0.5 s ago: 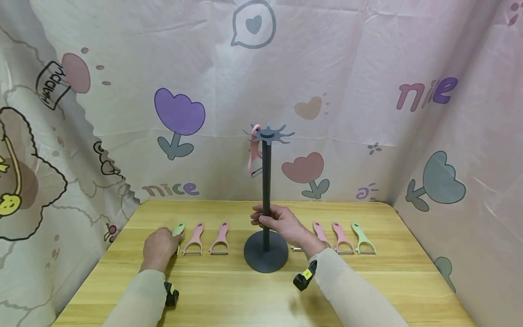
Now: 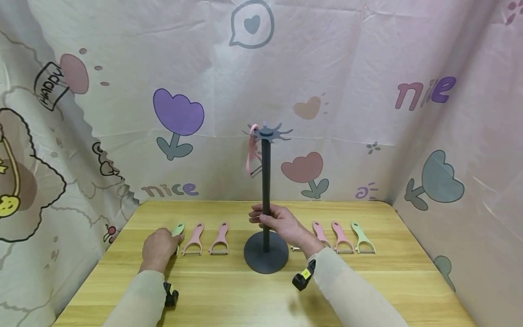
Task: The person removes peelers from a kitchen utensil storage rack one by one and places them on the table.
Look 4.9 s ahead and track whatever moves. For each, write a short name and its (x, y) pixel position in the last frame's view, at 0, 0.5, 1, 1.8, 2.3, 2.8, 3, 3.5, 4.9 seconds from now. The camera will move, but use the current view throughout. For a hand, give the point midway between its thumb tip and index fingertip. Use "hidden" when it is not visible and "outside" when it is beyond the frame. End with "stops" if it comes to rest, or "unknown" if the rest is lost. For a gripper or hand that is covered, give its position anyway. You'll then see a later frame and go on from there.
left hand: (169, 243) (168, 243) (167, 235) (181, 217) (193, 203) (206, 182) (209, 178) (215, 173) (244, 152)

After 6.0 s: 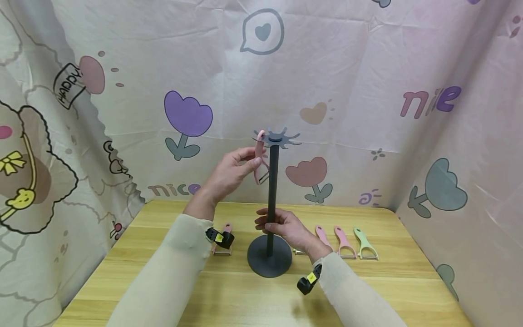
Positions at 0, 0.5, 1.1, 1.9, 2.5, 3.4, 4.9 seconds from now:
pink peeler: (260, 157) (258, 156) (258, 151) (248, 155) (239, 167) (217, 191) (161, 227)
left hand: (258, 157) (257, 156) (254, 152) (245, 156) (236, 171) (213, 194) (152, 231)

